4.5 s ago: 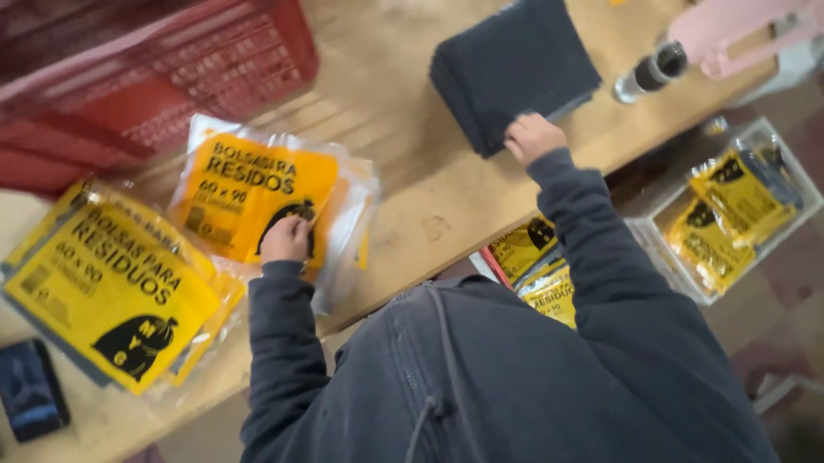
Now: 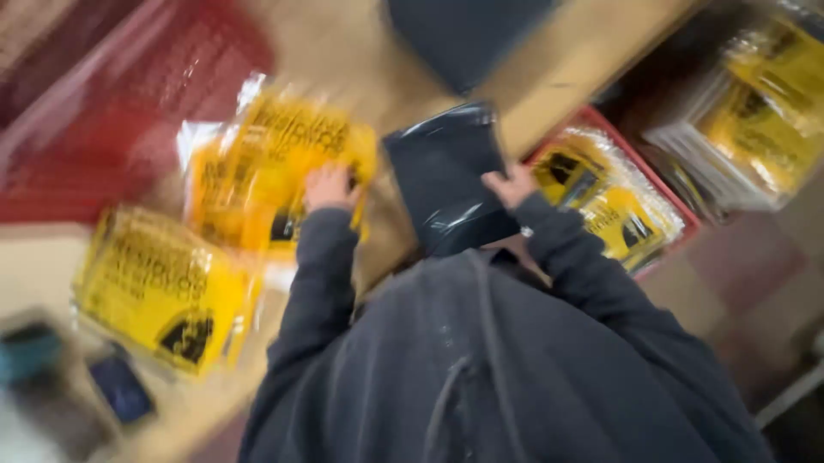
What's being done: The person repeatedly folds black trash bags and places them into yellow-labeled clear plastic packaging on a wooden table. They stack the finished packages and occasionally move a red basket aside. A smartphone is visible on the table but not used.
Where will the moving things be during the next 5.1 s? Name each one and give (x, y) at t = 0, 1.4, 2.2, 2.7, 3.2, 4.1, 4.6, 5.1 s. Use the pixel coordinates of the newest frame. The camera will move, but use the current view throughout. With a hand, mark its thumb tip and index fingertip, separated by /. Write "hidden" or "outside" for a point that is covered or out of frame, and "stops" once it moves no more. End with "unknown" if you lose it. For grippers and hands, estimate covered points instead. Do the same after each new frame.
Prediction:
folded black trash bag: (451, 180) (415, 223) (377, 259) hidden hidden hidden hidden hidden
yellow-labeled plastic package: (303, 161) (290, 199) (311, 181) (323, 253) (124, 347) (149, 340) stops
folded black trash bag: hidden hidden hidden hidden (452, 53) (410, 193) (412, 206) (403, 197)
yellow-labeled plastic package: hidden hidden hidden (251, 247) (251, 247) (259, 227) (257, 222) (267, 223)
left hand: (359, 199)/(346, 184) (333, 212)/(328, 206) (308, 263)/(295, 264) (341, 312)/(269, 297) (29, 416)/(32, 420) (321, 244)/(318, 253) (314, 236)/(318, 235) (322, 234)/(323, 237)
right hand: (478, 186)/(482, 183) (437, 208)/(438, 200) (379, 186)/(385, 175) (351, 227)/(350, 230) (453, 126)/(447, 91) (397, 227)/(388, 201) (436, 188)/(452, 176) (427, 180)/(415, 164)

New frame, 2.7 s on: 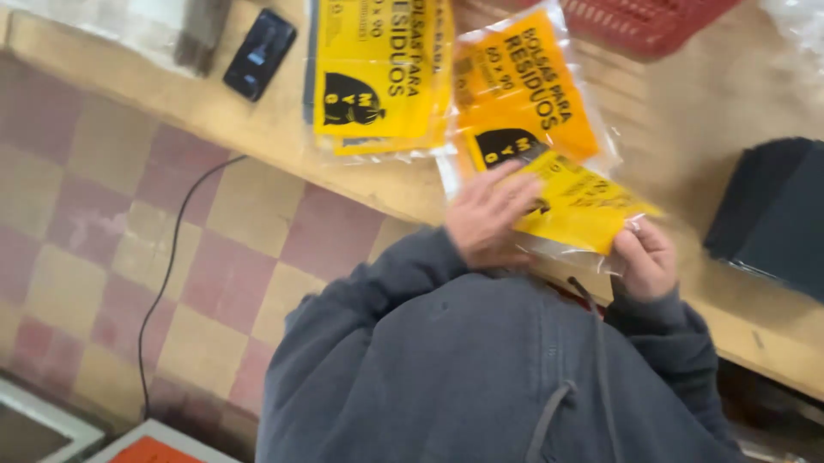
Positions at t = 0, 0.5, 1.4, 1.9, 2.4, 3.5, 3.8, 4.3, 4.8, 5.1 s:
yellow-labeled plastic package: (573, 206) (428, 48) (376, 35) stops
folded black trash bag: hidden outside (623, 248) (597, 248) (634, 252) (563, 211) (543, 196) (535, 195) (537, 200) (544, 219)
yellow-labeled plastic package: (525, 100) (525, 100) (541, 109) (559, 111) (546, 116) (549, 108) (533, 99) (520, 95) (523, 98) (557, 145)
left hand: (541, 259)/(541, 185) (412, 23)/(402, 24) (533, 174)/(524, 174) (555, 172)/(554, 174) (548, 172)/(545, 175) (536, 172)/(537, 169) (491, 171)/(479, 170) (482, 165)/(481, 159) (482, 172)/(484, 164) (480, 222)/(484, 214)
right hand: (618, 229)/(610, 227) (720, 273)/(767, 258) (580, 246)/(606, 228) (630, 269)/(644, 278) (667, 273)/(676, 253) (610, 171)/(623, 183) (612, 126)/(615, 127) (601, 116)/(604, 122) (600, 127)/(603, 127) (607, 220)/(613, 230)

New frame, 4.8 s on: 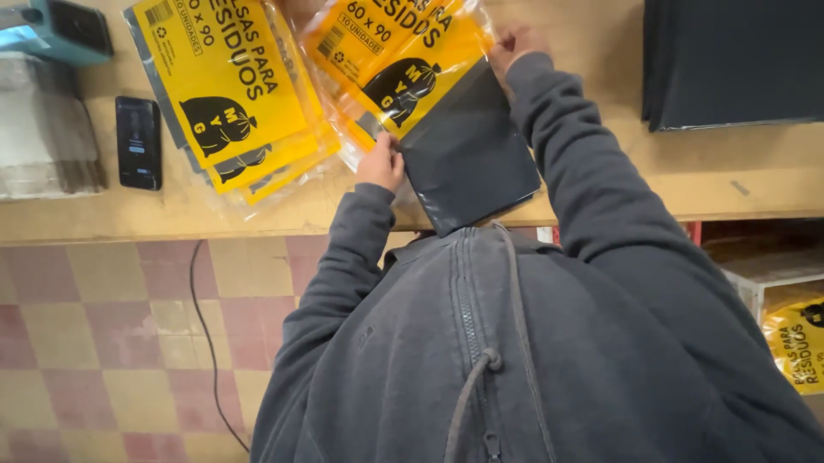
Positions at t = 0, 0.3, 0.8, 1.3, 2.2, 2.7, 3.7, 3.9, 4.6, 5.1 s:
pile of filled yellow packages: (234, 100) (234, 100) (234, 100) (234, 100) (252, 114) (267, 158) outside hidden hidden hidden
folded black trash bag: (466, 152) (480, 169) hidden hidden hidden hidden hidden hidden hidden hidden
yellow-labeled plastic package: (406, 58) (462, 88) (480, 86) (224, 47) (247, 88) (260, 141) outside hidden hidden hidden
folded black trash bag: hidden hidden hidden hidden hidden hidden (754, 36) (774, 23) (560, 127) (563, 146)
yellow-labeled plastic package: hidden hidden (434, 79) (434, 79) (434, 79) (434, 79) (478, 48) (475, 63) (376, 74) (364, 75)
left hand: (397, 154)/(396, 145) (421, 201)/(421, 191) (460, 190)/(399, 121) (179, 96)/(173, 84) (205, 106)/(209, 131) (231, 190)/(227, 180) (417, 143)/(419, 106) (451, 125)/(434, 70) (418, 149)/(413, 125) (422, 101)/(426, 104)
right hand: (494, 47)/(499, 46) (541, 140)/(552, 146) (472, 128)/(481, 140) (408, 92)/(409, 95) (223, 69)/(277, 66) (259, 153)/(262, 127) (663, 132)/(685, 101) (687, 115)/(700, 106) (564, 129)/(595, 80) (590, 143)/(613, 122)

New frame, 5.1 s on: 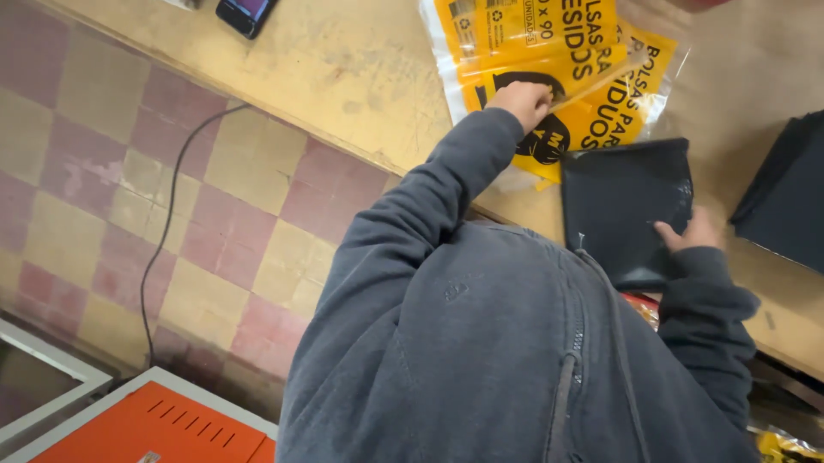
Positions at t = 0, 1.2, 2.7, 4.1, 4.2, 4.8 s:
folded black trash bag: (628, 212) (548, 190) hidden hidden hidden hidden
yellow-labeled plastic package: (547, 45) (579, 80) outside (399, 49) stops
folded black trash bag: hidden hidden outside (604, 222) (609, 227) (607, 217)
yellow-labeled plastic package: (612, 109) (612, 109) (612, 109) (578, 74) (583, 75) (598, 73)
left hand: (546, 103)/(545, 107) (568, 139)/(594, 122) (390, 40)/(400, 36) (536, 180)/(536, 152) (551, 163)/(547, 147) (573, 130)/(566, 133)
right hand: (656, 222)/(684, 215) (571, 188)/(572, 177) (760, 254)/(789, 229) (637, 239)/(664, 242) (642, 248)/(661, 247) (646, 241)/(657, 235)

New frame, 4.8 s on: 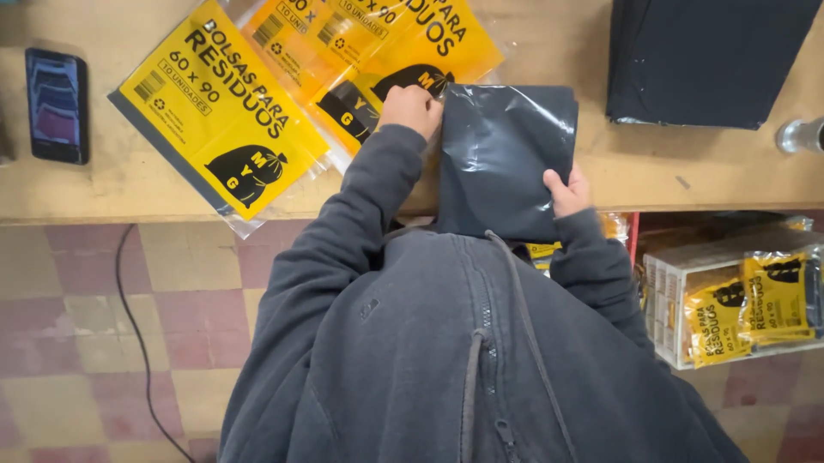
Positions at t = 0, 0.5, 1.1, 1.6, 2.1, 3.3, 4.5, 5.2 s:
folded black trash bag: (506, 161) (502, 168) (505, 155) (506, 152) (457, 154) hidden hidden hidden
yellow-labeled plastic package: (412, 49) (403, 54) (404, 53) (407, 55) (415, 51) (404, 86) (217, 117) (217, 117)
folded black trash bag: hidden hidden hidden hidden hidden hidden (547, 151) (527, 163)
left hand: (434, 100)/(431, 104) (417, 86)/(416, 87) (432, 114)/(426, 83) (433, 99)/(420, 81) (447, 130)/(448, 90) (333, 112)/(334, 84) (500, 146)/(483, 98) (512, 98)/(516, 107)
right hand: (548, 166)/(554, 156) (543, 176)/(546, 156) (540, 164)/(546, 141) (543, 161)/(546, 138) (479, 138)/(477, 120) (507, 151)/(514, 122) (506, 170)/(523, 146) (556, 155)/(566, 158)

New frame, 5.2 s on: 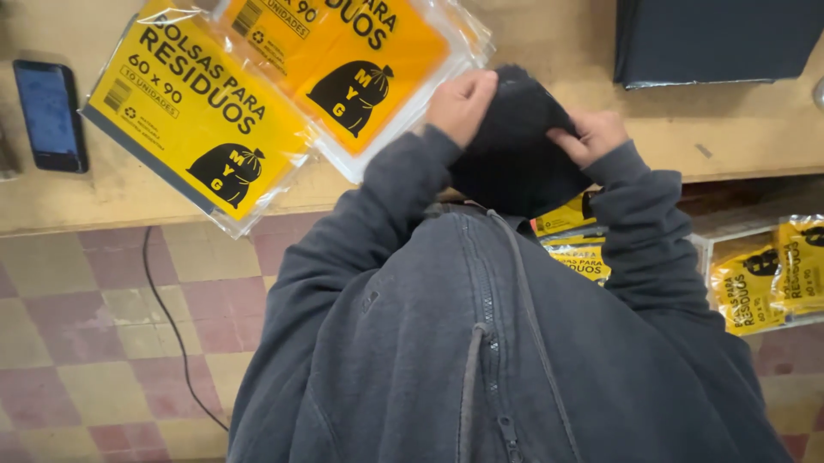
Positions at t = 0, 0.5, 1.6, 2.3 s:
folded black trash bag: (518, 144) (520, 123) (446, 128) (429, 122)
yellow-labeled plastic package: (345, 58) (342, 35) (347, 39) (334, 39)
left hand: (492, 76)/(499, 83) (400, 85)/(387, 69) (417, 82)/(415, 52) (362, 124)/(344, 109)
right hand: (551, 131)/(563, 133) (569, 124)/(572, 101) (468, 114)/(463, 92) (446, 2)/outside

